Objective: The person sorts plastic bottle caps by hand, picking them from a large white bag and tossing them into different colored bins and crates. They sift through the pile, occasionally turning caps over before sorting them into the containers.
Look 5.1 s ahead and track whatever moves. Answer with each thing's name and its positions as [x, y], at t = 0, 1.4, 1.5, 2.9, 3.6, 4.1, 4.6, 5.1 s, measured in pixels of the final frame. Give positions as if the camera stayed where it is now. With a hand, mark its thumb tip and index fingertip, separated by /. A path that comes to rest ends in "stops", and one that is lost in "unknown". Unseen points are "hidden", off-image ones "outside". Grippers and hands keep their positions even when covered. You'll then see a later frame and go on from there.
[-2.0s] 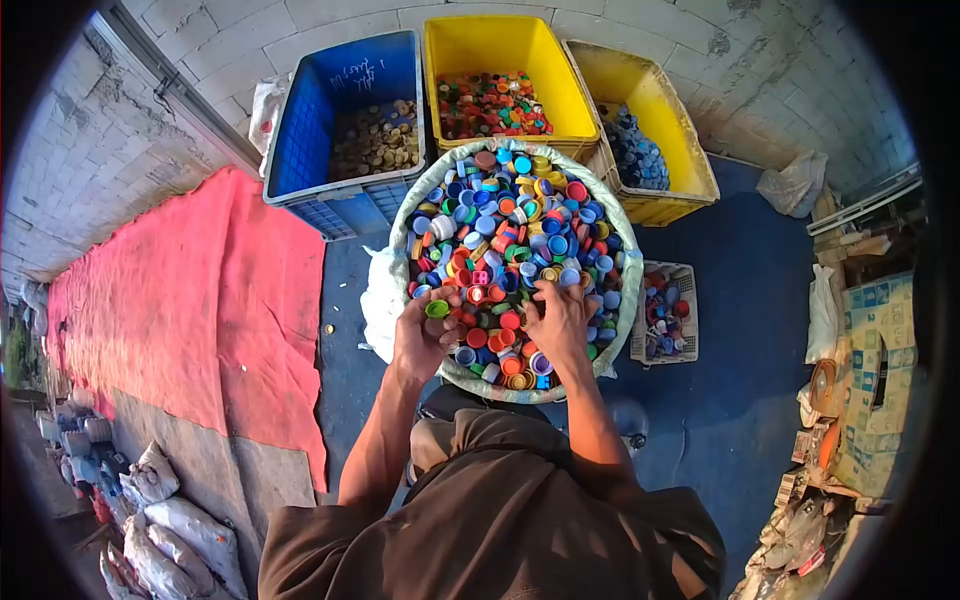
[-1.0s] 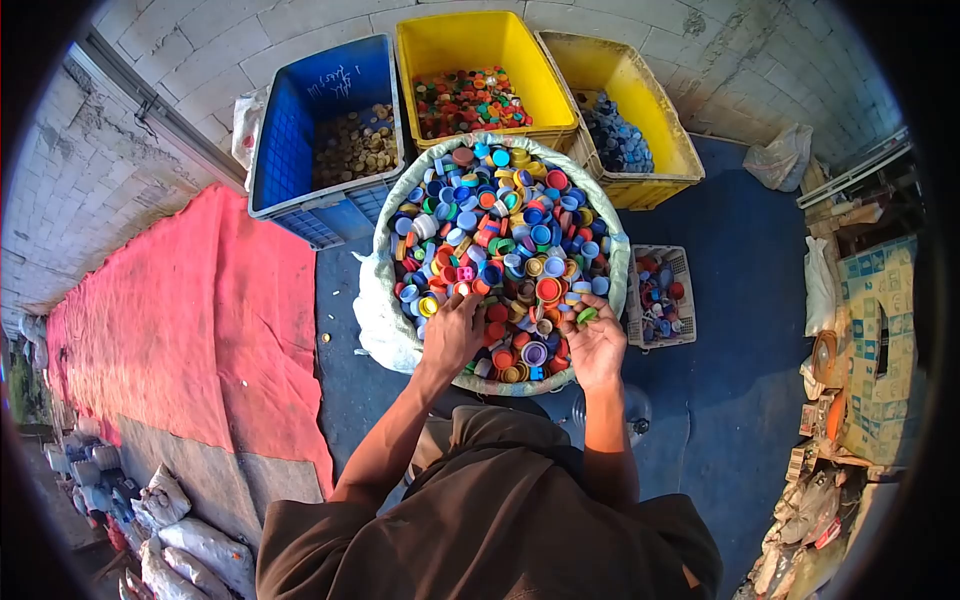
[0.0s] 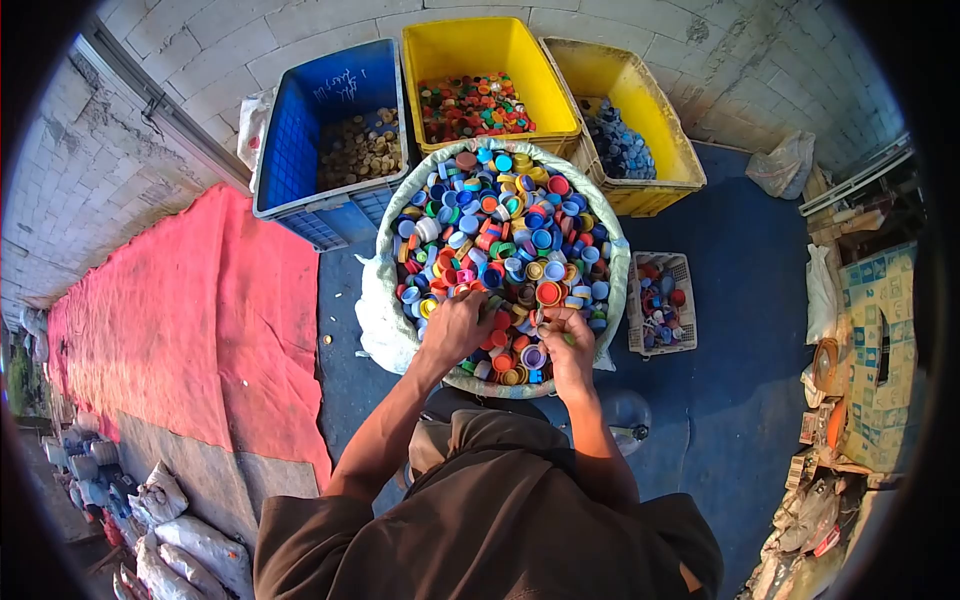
light green bottle caps: hidden [459, 324] [456, 326] [485, 294] hidden hidden hidden hidden
green bottle caps: [569, 339] [596, 323] [601, 321] [554, 301] hidden hidden hidden hidden
left hand: [493, 310]/[482, 304] [449, 303]/[473, 312] [442, 305]/[473, 313] [463, 273]/[495, 275] [368, 113]/[409, 131] [403, 268]/[398, 266] [432, 254]/[411, 242] [412, 245]/[404, 245]
right hand: [540, 332]/[544, 315] [574, 309]/[593, 282] [592, 323]/[607, 298] [567, 300]/[555, 276] [564, 138]/[556, 127] [544, 300]/[547, 279] [528, 334]/[541, 295] [513, 346]/[523, 311]

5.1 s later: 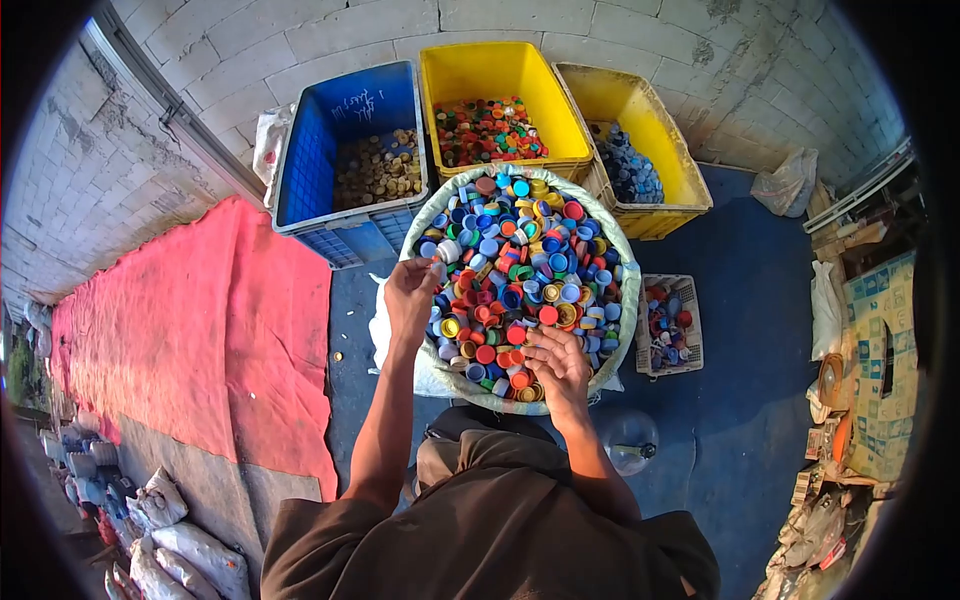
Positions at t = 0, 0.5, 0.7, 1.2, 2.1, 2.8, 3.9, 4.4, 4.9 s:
blue bottle caps: hidden [380, 350] [382, 359] [394, 349] hidden [438, 309] [560, 324] [642, 296] hidden
light blue bottle caps: hidden hidden hidden hidden [562, 339] hidden [601, 355] [668, 320] hidden
left hand: [438, 266]/[429, 265] [363, 323]/[374, 329] [366, 333]/[376, 338] [384, 318]/[390, 325] [489, 253]/[459, 252] [418, 286]/[445, 279] [549, 298]/[572, 303] [634, 274]/[646, 278] [653, 121]/[663, 124]
right hand: [532, 363]/[542, 330] [440, 324]/[440, 294] [424, 320]/[428, 289] [430, 322]/[428, 285] [584, 318]/[566, 306] [495, 282]/[499, 259] [616, 355]/[610, 331] [662, 338]/[666, 307] [710, 188]/[709, 185]

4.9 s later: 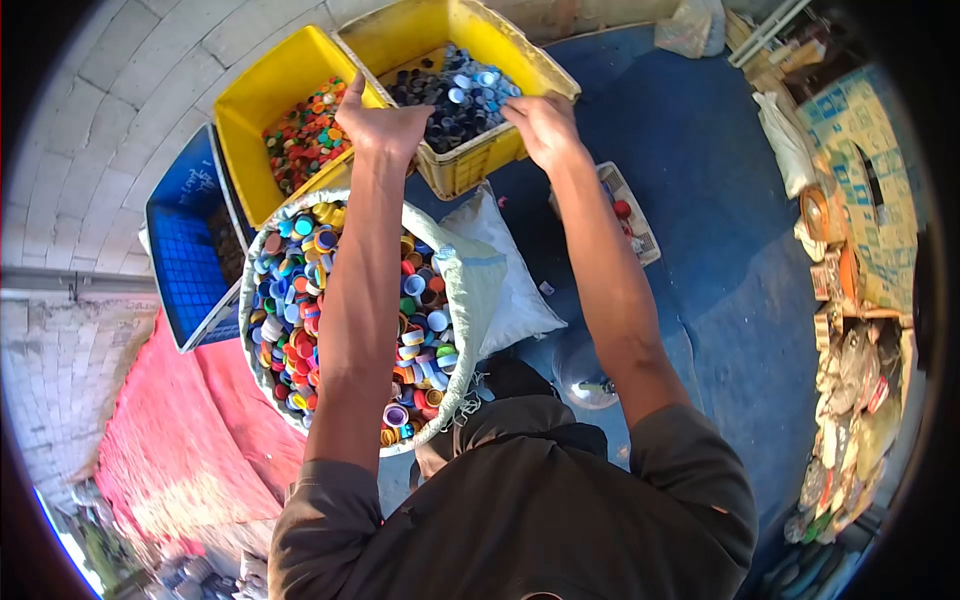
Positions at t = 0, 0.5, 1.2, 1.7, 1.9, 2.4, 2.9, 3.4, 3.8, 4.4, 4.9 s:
pale blue bottle caps: hidden hidden hidden [358, 344] [363, 339] [379, 329] [432, 380] [415, 340] [406, 355] [393, 379] [381, 399]
left hand: [362, 78]/[394, 61] [280, 305]/[296, 288] [313, 427]/[307, 420] [318, 412]/[316, 408] [324, 404]/[319, 399] [327, 369]/[304, 362] [339, 344]/[303, 334] [295, 373]/[302, 359] [305, 394]/[319, 392] [345, 389]/[356, 390] [337, 386]/[356, 378]
right hand: [511, 97]/[514, 90] [490, 271]/[492, 244] [389, 364]/[378, 341] [368, 353]/[358, 320] [370, 348]/[358, 315] [379, 333]/[387, 307] [434, 348]/[417, 345] [396, 348]/[393, 315] [387, 345]/[377, 306] [364, 406]/[341, 355] [354, 407]/[356, 362]

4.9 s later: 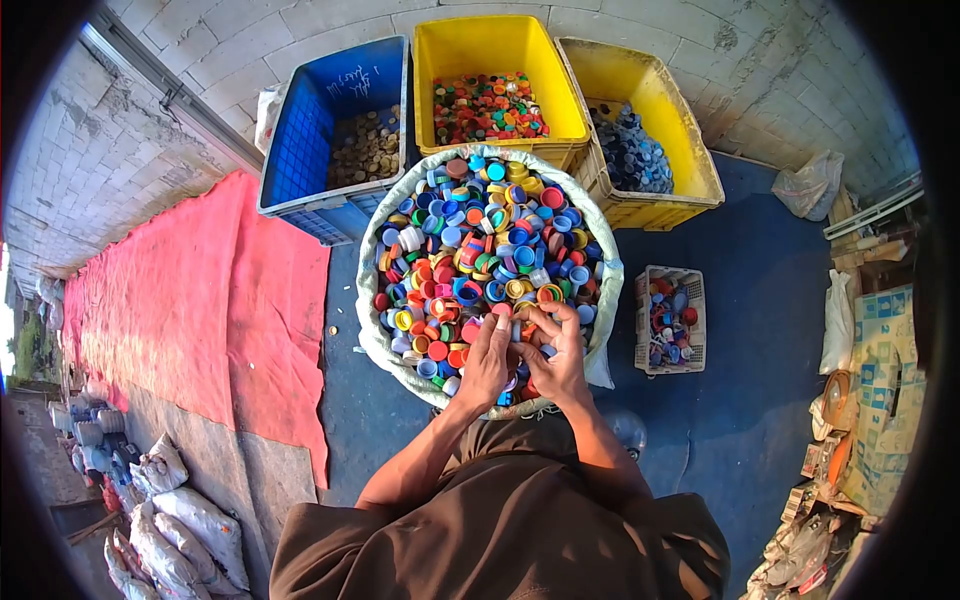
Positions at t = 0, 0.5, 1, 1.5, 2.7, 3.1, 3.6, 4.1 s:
pale blue bottle caps: [547, 349] [537, 340] [617, 340] [628, 342] hidden [609, 311] [615, 342] [627, 324]
pale blue bottle caps: hidden hidden hidden hidden [499, 340] [525, 338] [572, 324] [595, 295]
left hand: [501, 319]/[514, 322] [479, 309]/[506, 328] [551, 329]/[533, 311] [582, 322]/[558, 301] [485, 313]/[508, 316] [514, 312]/[537, 314] [561, 298]/[584, 303] [582, 267]/[603, 275]
right hand: [513, 345]/[541, 305] [527, 338]/[547, 297] [644, 328]/[624, 308] [654, 331]/[633, 315] [592, 324]/[596, 316] [594, 310]/[608, 312] [607, 318]/[608, 319] [639, 302]/[623, 294]

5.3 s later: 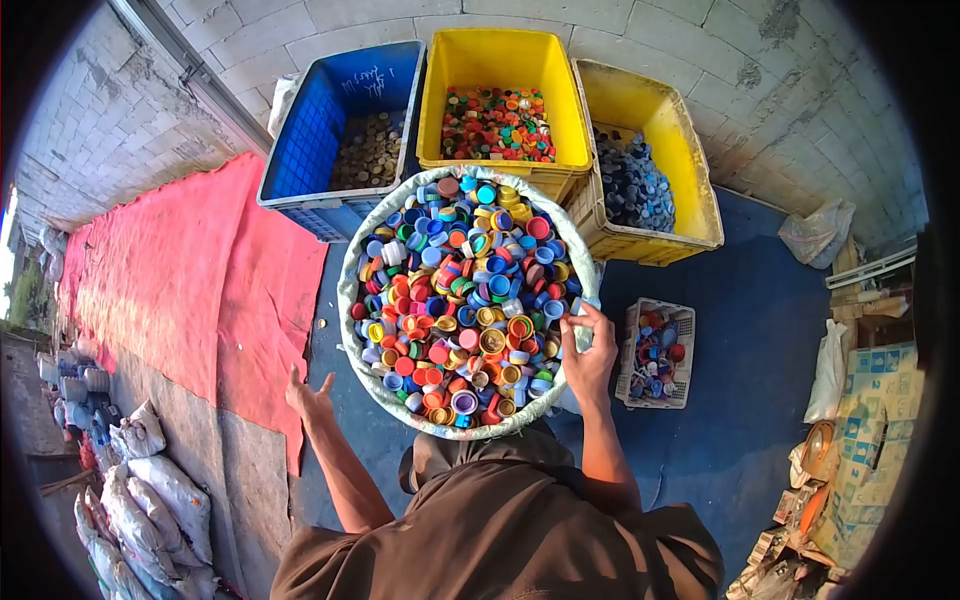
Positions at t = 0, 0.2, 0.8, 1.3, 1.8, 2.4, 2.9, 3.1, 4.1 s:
orange bottle caps: hidden hidden hidden [538, 355] [546, 375] [516, 329] hidden hidden [524, 364]
left hand: [295, 366]/[293, 365] [313, 375]/[308, 374] [386, 341]/[371, 318] [470, 355]/[453, 317] [473, 349]/[455, 317] [390, 338]/[406, 330] [382, 350]/[386, 361] [417, 359]/[405, 352] [442, 358]/[423, 336]
right hand: [565, 325]/[584, 306] [524, 345]/[533, 327] [510, 352]/[518, 324] [555, 352]/[546, 333] [551, 351]/[546, 344] [516, 341]/[524, 316] [513, 335]/[519, 316] [516, 331]/[529, 312] [541, 337]/[525, 333]

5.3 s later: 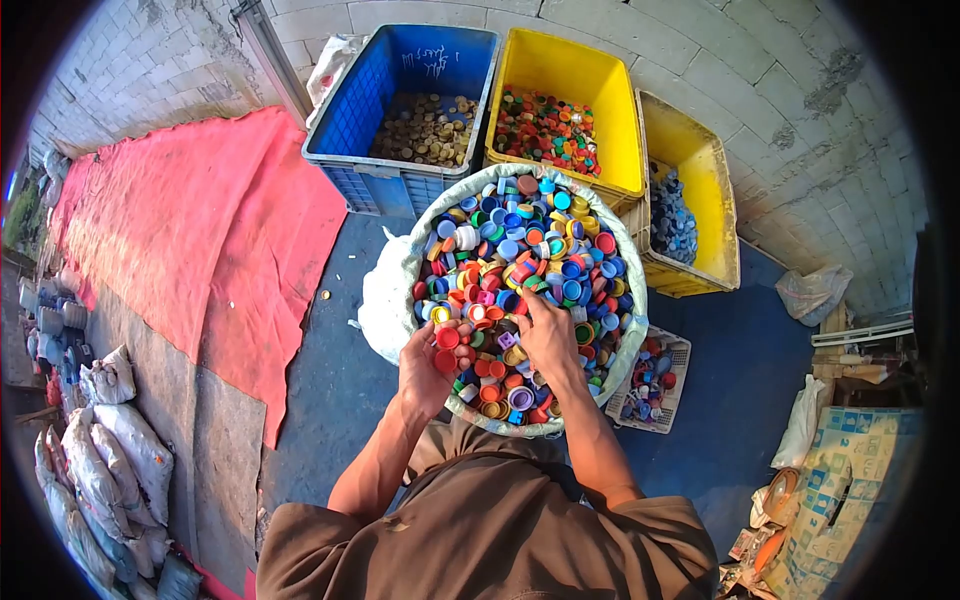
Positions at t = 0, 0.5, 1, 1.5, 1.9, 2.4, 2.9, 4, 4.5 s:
orange bottle caps: hidden [531, 313] [561, 331] [604, 233] hidden hidden hidden hidden hidden
red bottle caps: [446, 348] [463, 341] [482, 332] [557, 211] hidden hidden hidden hidden hidden
left hand: [429, 321]/[456, 322] [447, 317]/[472, 315] [456, 308]/[486, 305] [534, 175]/[570, 196] [502, 81]/[519, 122] [476, 229]/[473, 227] [466, 286]/[460, 282] [576, 268]/[568, 254] [577, 273]/[565, 251]
right hand: [519, 319]/[526, 289] [530, 318]/[542, 292] [586, 318]/[557, 300] [620, 240]/[611, 219] [652, 171]/[647, 167] [686, 310]/[705, 300] [649, 334]/[659, 317] [624, 351]/[637, 337] [612, 344]/[624, 327]

